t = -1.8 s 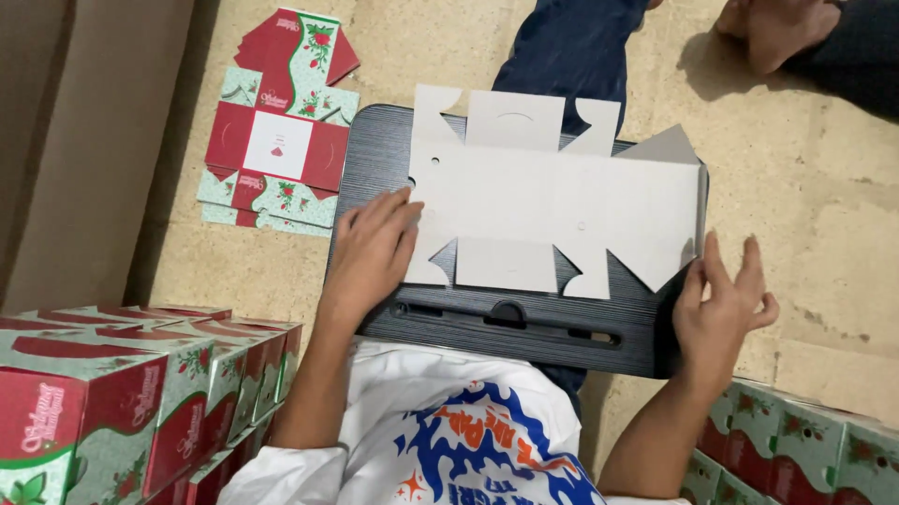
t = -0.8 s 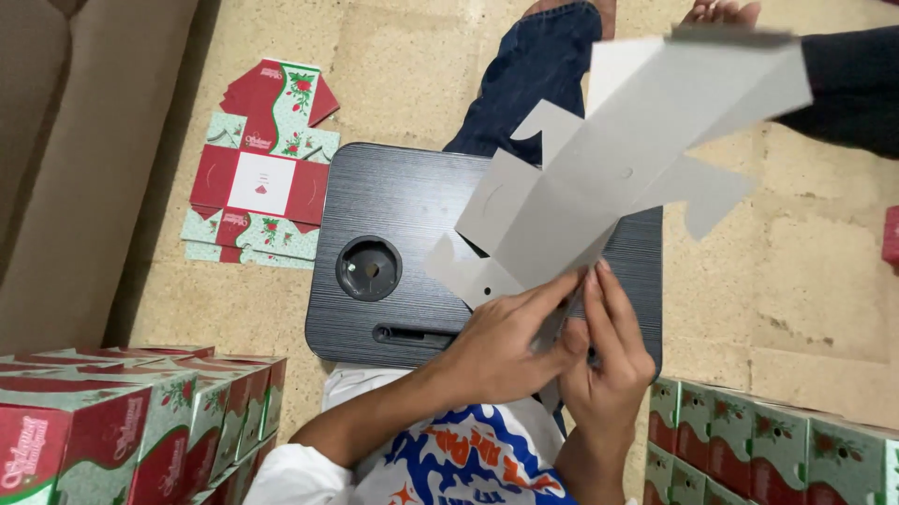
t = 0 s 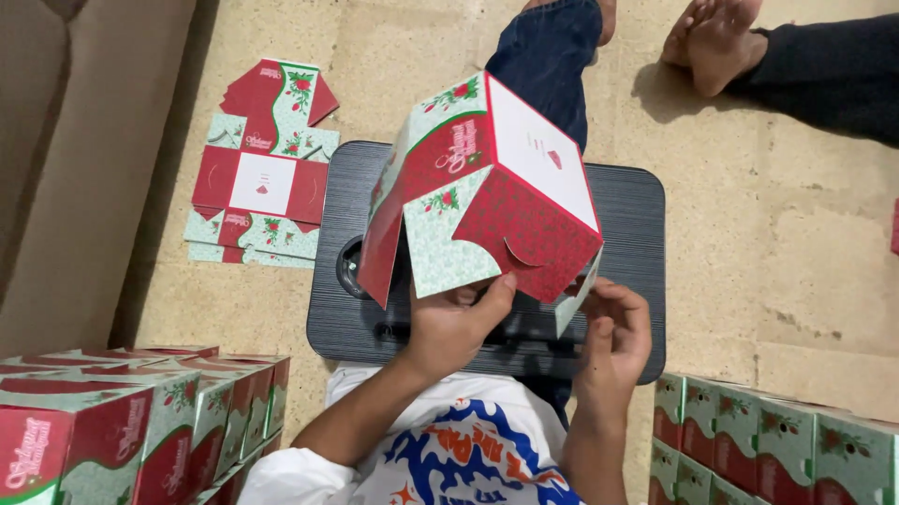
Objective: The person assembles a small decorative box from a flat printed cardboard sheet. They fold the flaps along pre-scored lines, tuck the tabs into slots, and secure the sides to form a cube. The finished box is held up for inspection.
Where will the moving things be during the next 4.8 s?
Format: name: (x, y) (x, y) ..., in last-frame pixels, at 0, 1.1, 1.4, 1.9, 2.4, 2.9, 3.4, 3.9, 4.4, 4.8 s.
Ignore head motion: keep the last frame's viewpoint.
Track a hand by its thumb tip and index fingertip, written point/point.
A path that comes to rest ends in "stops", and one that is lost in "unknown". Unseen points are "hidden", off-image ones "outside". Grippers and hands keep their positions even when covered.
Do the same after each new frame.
red and green floral cardboard box: (485, 196) (507, 246) (515, 243) (515, 266) (508, 265) (510, 268) (509, 264) (507, 268) (454, 252) (467, 233)
left hand: (512, 278)/(489, 235) (533, 289)/(514, 237) (535, 286)/(506, 244) (537, 273)/(521, 247) (543, 275)/(518, 250) (536, 275)/(524, 250) (565, 294)/(549, 262) (511, 293)/(499, 257) (456, 231)/(536, 209) (468, 319)/(498, 293)
right hand: (603, 321)/(607, 297) (596, 302)/(678, 314) (602, 304)/(683, 307) (593, 305)/(682, 305) (591, 309)/(592, 302) (574, 304)/(593, 288) (576, 295)/(591, 270) (592, 328)/(636, 314) (592, 289)/(590, 255) (595, 289)/(598, 255)

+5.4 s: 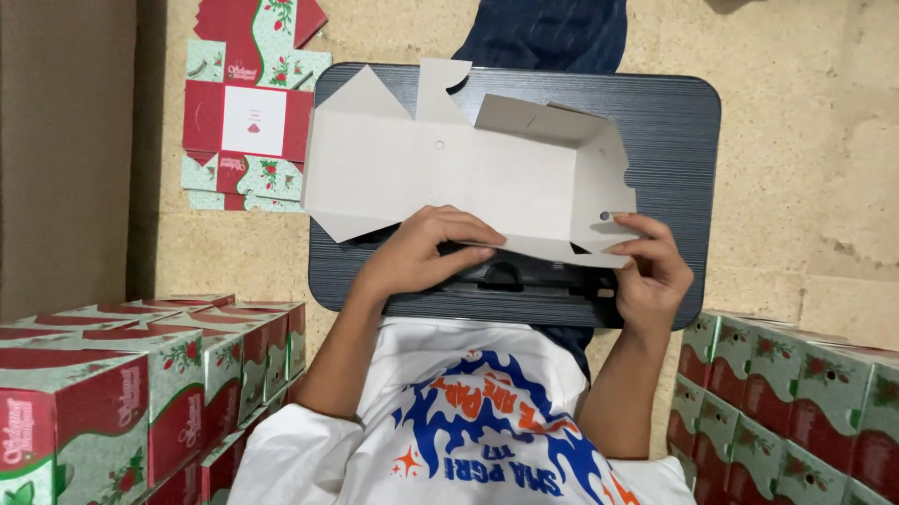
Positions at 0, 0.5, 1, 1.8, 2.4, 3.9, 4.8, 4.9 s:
red and green floral cardboard box: (478, 168) (484, 159) (480, 155) (596, 109) (573, 183) (568, 187) (546, 163) (538, 154)
left hand: (492, 253)/(503, 247) (495, 212)/(501, 196) (518, 212)/(527, 204) (573, 318)/(553, 309) (513, 215)/(537, 227) (538, 243)/(541, 211) (488, 208)/(524, 219) (472, 189)/(499, 206)
right hand: (614, 257)/(613, 250) (609, 227)/(611, 228) (582, 210)/(593, 201) (597, 218)/(602, 202) (547, 242)/(556, 225) (577, 259)/(601, 260) (553, 274)/(547, 235) (538, 294)/(538, 258)

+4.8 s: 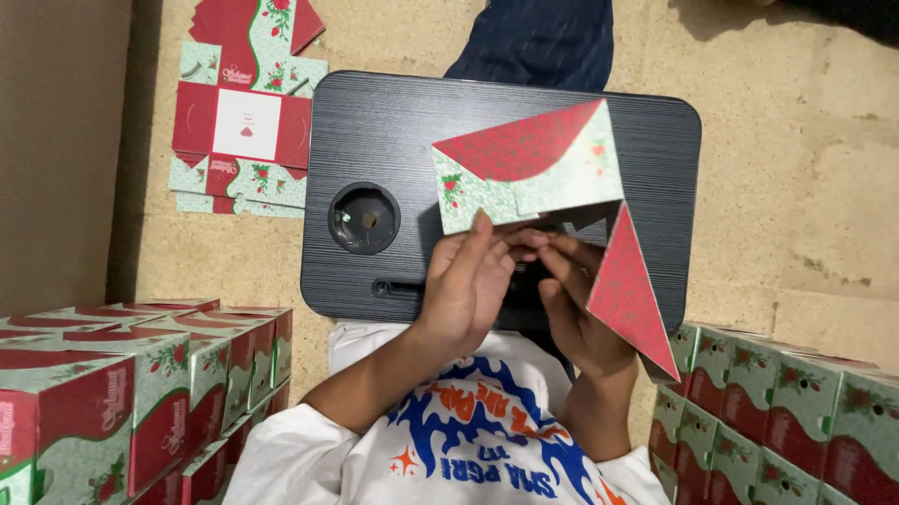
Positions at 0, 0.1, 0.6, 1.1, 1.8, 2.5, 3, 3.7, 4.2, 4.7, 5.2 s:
red and green floral cardboard box: (541, 175) (534, 167) (517, 152) (489, 101) (430, 81) (461, 100) (546, 176) (574, 148) (557, 147) (573, 162) (525, 169)
left hand: (485, 217)/(520, 228) (470, 198)/(495, 215) (440, 184)/(467, 193) (492, 209)/(502, 195) (450, 161)/(444, 130) (459, 170)/(446, 170) (507, 210)/(476, 208) (524, 234)/(504, 223) (517, 236)/(499, 227) (525, 235)/(499, 228) (495, 222)/(478, 231)
right hand: (546, 282)/(541, 245) (531, 302)/(531, 267) (619, 287)/(640, 293) (612, 226)/(654, 185) (549, 226)/(550, 203) (560, 208)/(542, 189) (589, 232)/(607, 199) (574, 224)/(590, 204) (560, 222)/(555, 205) (548, 239)/(529, 223) (526, 256)/(517, 240)

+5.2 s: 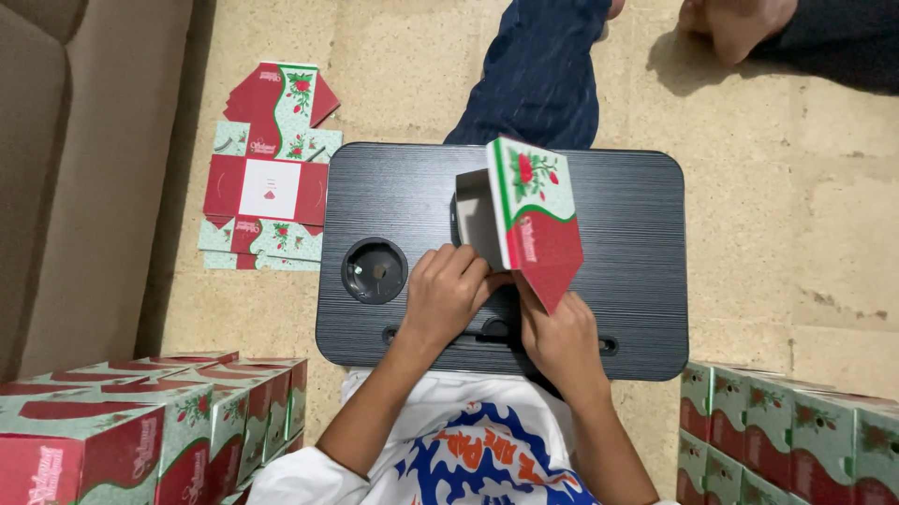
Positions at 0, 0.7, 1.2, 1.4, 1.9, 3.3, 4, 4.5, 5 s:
red and green floral cardboard box: (520, 222) (527, 248) (528, 243) (531, 244) (539, 236) (533, 232) stops
left hand: (495, 271)/(479, 279) (451, 248)/(449, 194) (459, 260)/(468, 210) (463, 256)/(485, 215) (478, 237)/(503, 210) (477, 232)/(492, 207) (470, 250)/(500, 229) stops
right hand: (526, 301)/(517, 286) (583, 268)/(588, 267) (610, 251)/(613, 236) (609, 252)/(610, 230) (599, 253)/(600, 221) (589, 260)/(587, 225) (583, 272)/(585, 239) stops

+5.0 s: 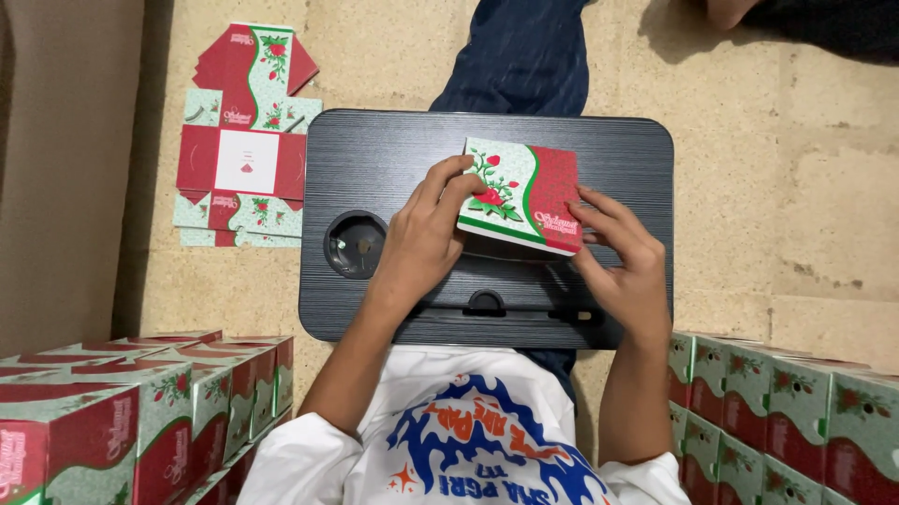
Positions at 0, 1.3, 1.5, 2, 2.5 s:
left hand: (453, 211)/(481, 189) (466, 204)/(472, 148) (462, 207)/(472, 148) (468, 206)/(466, 144) (473, 219)/(470, 148)

